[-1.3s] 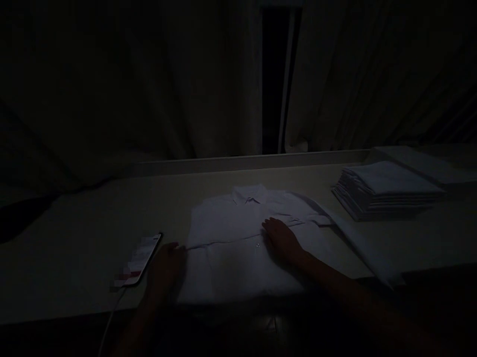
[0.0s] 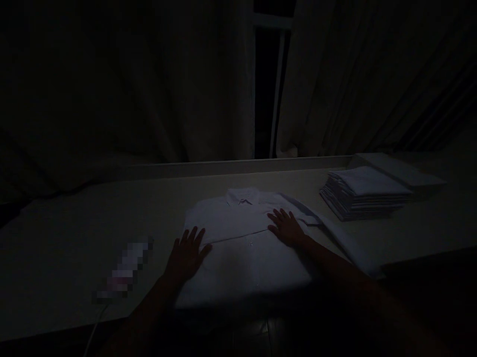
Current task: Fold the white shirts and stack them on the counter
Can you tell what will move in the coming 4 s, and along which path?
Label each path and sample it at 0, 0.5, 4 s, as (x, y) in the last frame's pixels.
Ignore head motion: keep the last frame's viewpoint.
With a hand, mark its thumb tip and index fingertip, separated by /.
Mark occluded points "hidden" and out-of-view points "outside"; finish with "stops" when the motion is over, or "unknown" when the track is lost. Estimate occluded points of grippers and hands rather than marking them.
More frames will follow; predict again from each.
white long-sleeved collared shirt: (246, 253) (246, 245) (249, 228)
left hand: (208, 248)/(204, 231) (219, 233)/(210, 217) (306, 222)/(297, 209)
right hand: (270, 227)/(269, 215) (270, 215)/(270, 205) (430, 143)/(419, 144)

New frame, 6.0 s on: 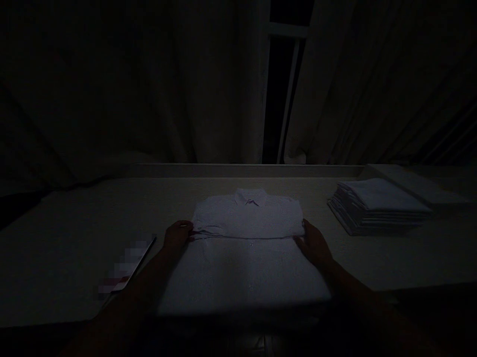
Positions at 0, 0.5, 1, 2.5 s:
white long-sleeved collared shirt: (247, 258) (245, 255) (251, 255) (254, 237)
left hand: (195, 225)/(195, 225) (206, 223)/(197, 231) (223, 213)/(219, 212) (303, 218)/(302, 207)
right hand: (297, 236)/(304, 219) (303, 234)/(307, 221) (307, 234)/(307, 228) (302, 233)/(300, 232)

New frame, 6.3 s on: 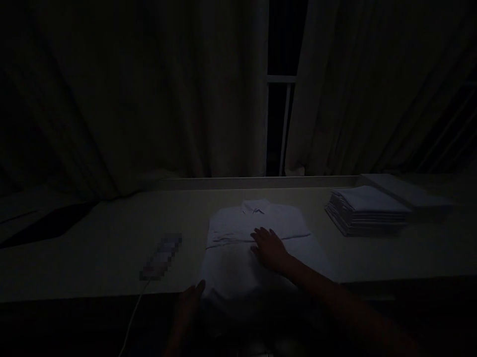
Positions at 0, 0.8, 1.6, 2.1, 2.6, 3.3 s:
white long-sleeved collared shirt: (257, 258) (246, 254) (243, 258) (258, 256) (260, 249) (253, 242)
left hand: (207, 281)/(205, 293) (201, 299)/(203, 300) unknown
right hand: (256, 246)/(253, 235) (217, 226)/(217, 219) (244, 226)/(244, 219) (302, 250)/(300, 237) (292, 218)/(293, 211) (256, 229)/(256, 219)

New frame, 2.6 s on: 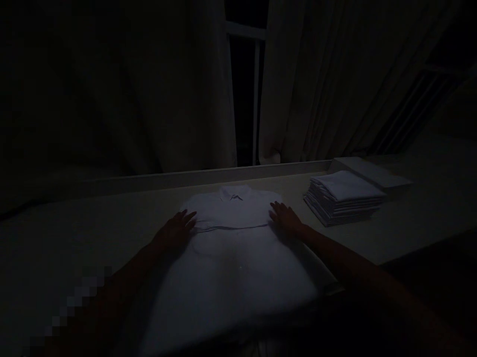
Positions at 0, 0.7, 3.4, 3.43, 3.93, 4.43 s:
white long-sleeved collared shirt: (235, 263) (226, 256) (244, 281) (244, 283) (242, 280) (245, 297)
left hand: (193, 226)/(194, 217) (207, 232)/(207, 218) outside/(267, 352) outside/(265, 354) outside outside
right hand: (272, 218)/(272, 208) (228, 239)/(228, 225) (366, 349)/(358, 324) (366, 349)/(358, 325) (349, 356)/(345, 324) outside/(358, 331)

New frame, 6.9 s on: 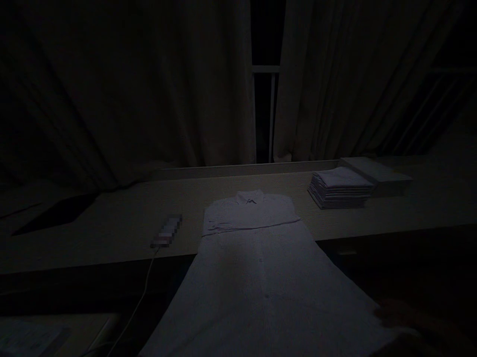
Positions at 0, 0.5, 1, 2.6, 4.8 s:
white long-sleeved collared shirt: hidden (255, 264) (245, 225) (250, 219) (249, 220)

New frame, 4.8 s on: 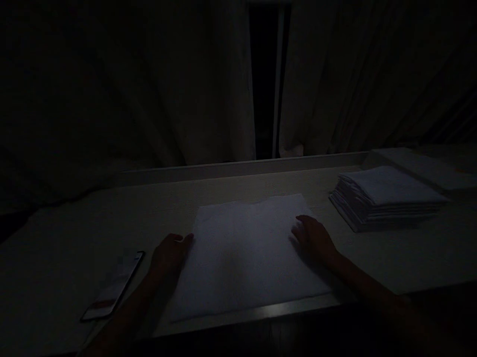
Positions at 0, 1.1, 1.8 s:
white long-sleeved collared shirt: (250, 256) (255, 247) (252, 245)
left hand: (192, 234)/(183, 240) (182, 277)/(183, 277) (194, 276)/(180, 273)
right hand: (294, 229)/(296, 217) (292, 263)/(293, 244) (214, 293)/(223, 259)

